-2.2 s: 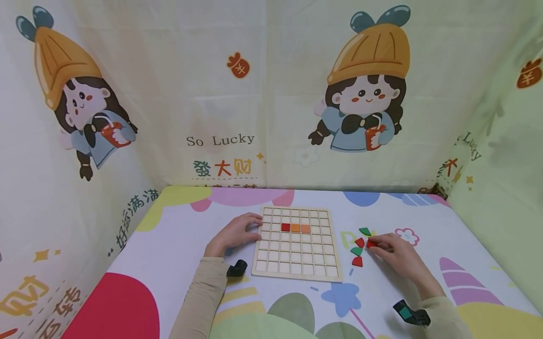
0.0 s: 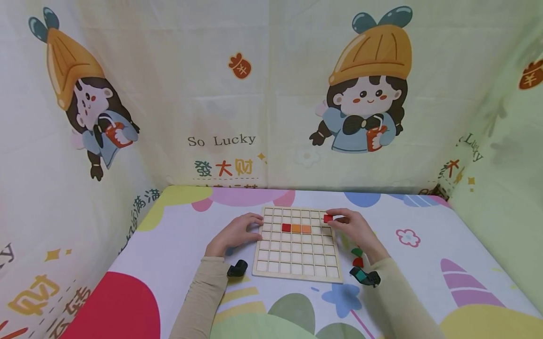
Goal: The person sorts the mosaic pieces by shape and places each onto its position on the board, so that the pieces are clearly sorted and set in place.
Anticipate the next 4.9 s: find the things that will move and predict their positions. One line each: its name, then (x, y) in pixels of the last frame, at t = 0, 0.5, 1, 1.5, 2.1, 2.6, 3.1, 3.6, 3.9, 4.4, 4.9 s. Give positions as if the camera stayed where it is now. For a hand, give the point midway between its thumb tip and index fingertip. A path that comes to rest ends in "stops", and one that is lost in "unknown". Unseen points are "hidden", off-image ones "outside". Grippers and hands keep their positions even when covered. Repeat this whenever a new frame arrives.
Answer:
red square tile: (327, 218) (322, 222) (317, 226) stops
right hand: (328, 219) (321, 223) (316, 228) (316, 229) (316, 231) (315, 231) (316, 229) (324, 227) (331, 227) (358, 236) (365, 249)

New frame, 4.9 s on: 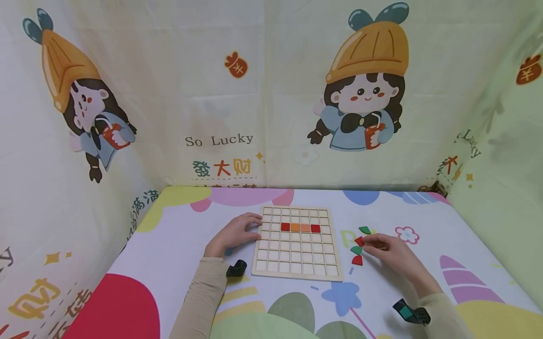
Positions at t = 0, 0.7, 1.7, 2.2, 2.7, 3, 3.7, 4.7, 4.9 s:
green quarter-circle tile: (356, 250) (356, 250) (363, 250) (364, 252) (364, 252) (364, 250) (352, 236) (317, 223) (308, 223)
right hand: (364, 247) (359, 252) (366, 254) (367, 258) (366, 256) (366, 255) (354, 238) (317, 224) (308, 225)

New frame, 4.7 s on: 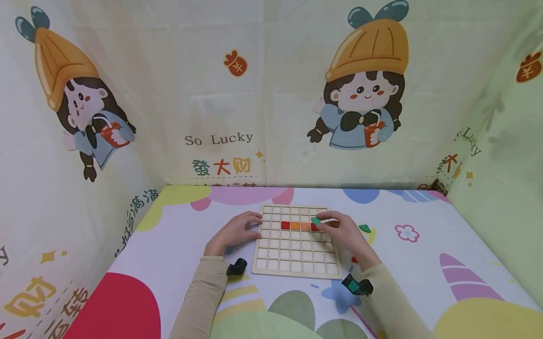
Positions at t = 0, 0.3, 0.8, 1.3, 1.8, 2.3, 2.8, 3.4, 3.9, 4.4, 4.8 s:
green quarter-circle tile: (316, 221) (308, 222) (296, 227) (289, 229) (287, 231) stops
right hand: (317, 223) (308, 224) (297, 230) (288, 233) (285, 234) (285, 235) (285, 236) (284, 235) (284, 236) (285, 235) (289, 231)

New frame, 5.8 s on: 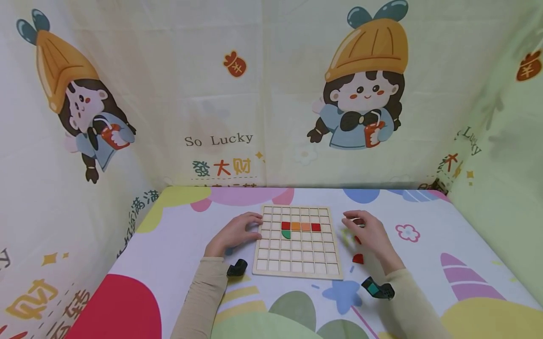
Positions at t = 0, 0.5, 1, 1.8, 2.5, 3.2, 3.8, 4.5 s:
green quarter-circle tile: (365, 228) (365, 228) (365, 228) (365, 228) (365, 227) (365, 227) (364, 223) (334, 221)
right hand: (345, 218) (366, 216) (370, 222) (368, 230) (365, 229) (367, 230) (365, 226) (335, 223)

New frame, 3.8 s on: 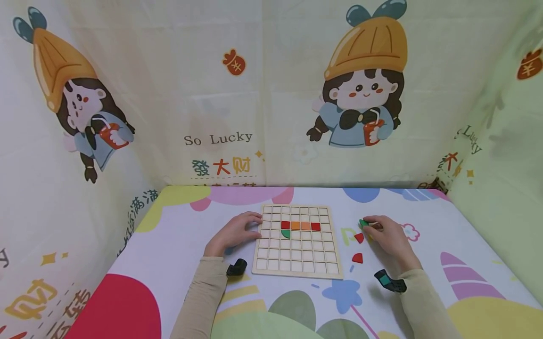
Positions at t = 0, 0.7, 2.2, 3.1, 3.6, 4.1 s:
green quarter-circle tile: (364, 223) (334, 221) (298, 233) stops
right hand: (365, 226) (335, 222) (298, 235) stops

